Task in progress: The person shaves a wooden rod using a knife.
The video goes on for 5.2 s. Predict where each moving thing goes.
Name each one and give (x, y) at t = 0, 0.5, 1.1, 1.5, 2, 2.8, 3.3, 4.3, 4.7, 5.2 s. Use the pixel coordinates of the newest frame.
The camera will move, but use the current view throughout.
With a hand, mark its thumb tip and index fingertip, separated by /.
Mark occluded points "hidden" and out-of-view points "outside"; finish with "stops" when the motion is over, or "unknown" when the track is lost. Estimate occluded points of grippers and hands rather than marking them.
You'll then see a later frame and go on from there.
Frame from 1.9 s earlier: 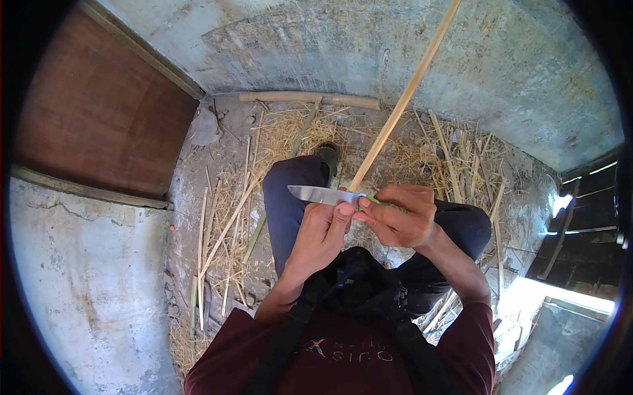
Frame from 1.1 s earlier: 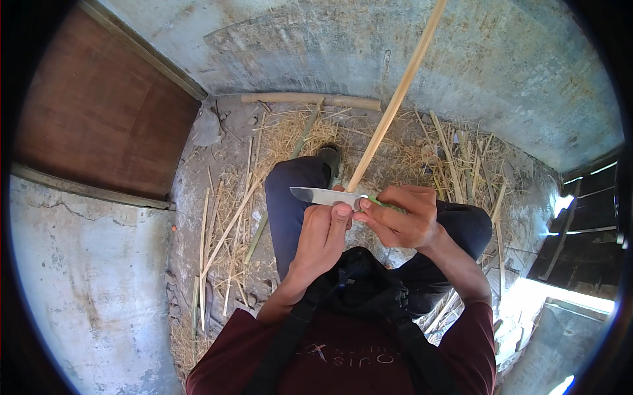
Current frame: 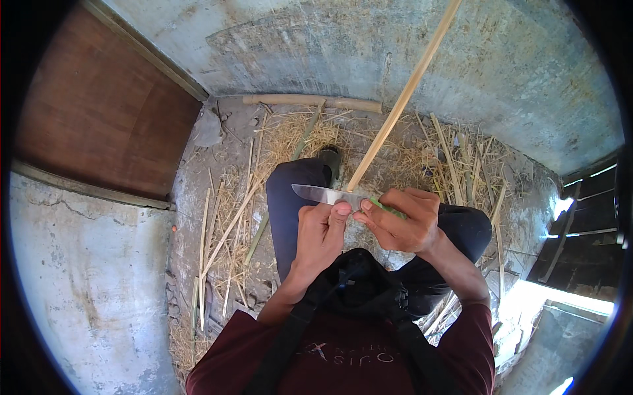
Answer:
long bamboo rod: (400, 107) (398, 106) (395, 106) (401, 112) (405, 118) (385, 137) (372, 153) (349, 122) (387, 130) (419, 126)
green-handled knife: (349, 199) (356, 190) (366, 170) (358, 187) (372, 165) (416, 120) (438, 102) (484, 95) (369, 188) (362, 201)
left hand: (344, 200)/(341, 225) (349, 199)/(351, 198) (348, 204)/(341, 203) (350, 207)/(342, 208) (350, 210)/(340, 215) (326, 231)/(319, 236) (312, 246)/(305, 249) (301, 224)/(305, 234) (335, 229)/(337, 224) (341, 233)/(349, 219)
right hand: (359, 215)/(365, 204) (365, 207)/(372, 196) (374, 190)/(383, 182) (364, 200)/(373, 195) (381, 182)/(391, 175) (430, 134)/(438, 140) (440, 112)/(445, 113) (477, 95)/(485, 95) (381, 206)/(396, 193) (370, 222)/(380, 211)

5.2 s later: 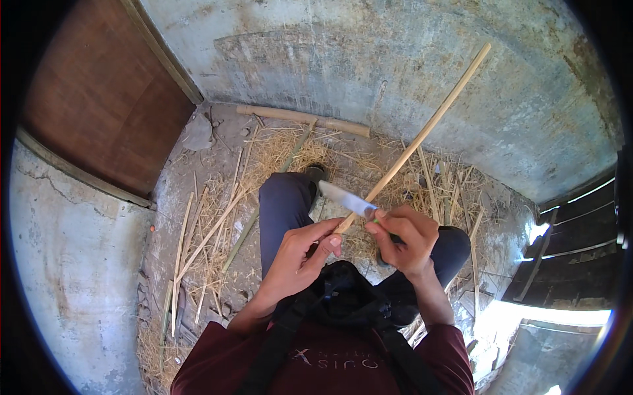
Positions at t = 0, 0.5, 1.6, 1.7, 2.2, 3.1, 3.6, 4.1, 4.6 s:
long bamboo rod: (413, 146) (412, 151) (418, 161) (417, 162) (415, 167) (392, 182) (379, 185) (358, 191) (334, 188)
green-handled knife: (360, 207) (349, 227) (344, 232) (343, 232) (349, 229) (394, 198) (411, 178) (455, 132) (458, 144)
left hand: (338, 235)/(345, 224) (342, 244)/(341, 229) (343, 239)/(339, 248) (342, 238)/(339, 246) (345, 238)/(341, 234) (331, 240)/(324, 238) (319, 242)/(315, 243) (306, 246)/(303, 252) (298, 241)/(296, 245)
right hand: (365, 227)/(376, 216) (354, 243)/(362, 231) (349, 247)/(358, 238) (349, 246)/(357, 237) (352, 241)/(363, 234) (389, 214)/(403, 214) (413, 191)/(423, 194) (454, 138)/(460, 148) (461, 147)/(468, 151)

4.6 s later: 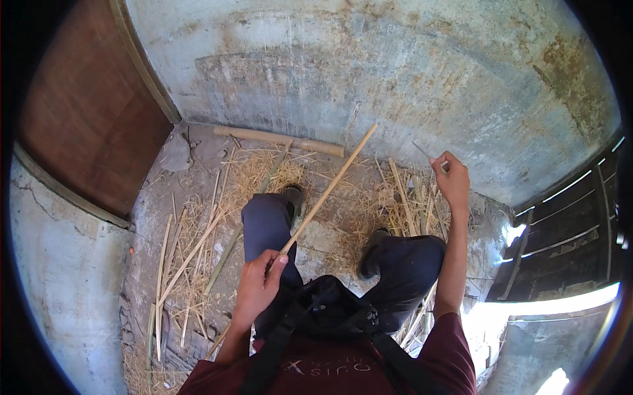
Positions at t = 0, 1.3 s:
long bamboo rod: (316, 206) (393, 161)
green-handled knife: (431, 159) (332, 242)
left hand: (285, 258)/(282, 262) (328, 249)/(326, 260)
right hand: (434, 161)/(440, 165) (336, 256)/(344, 246)

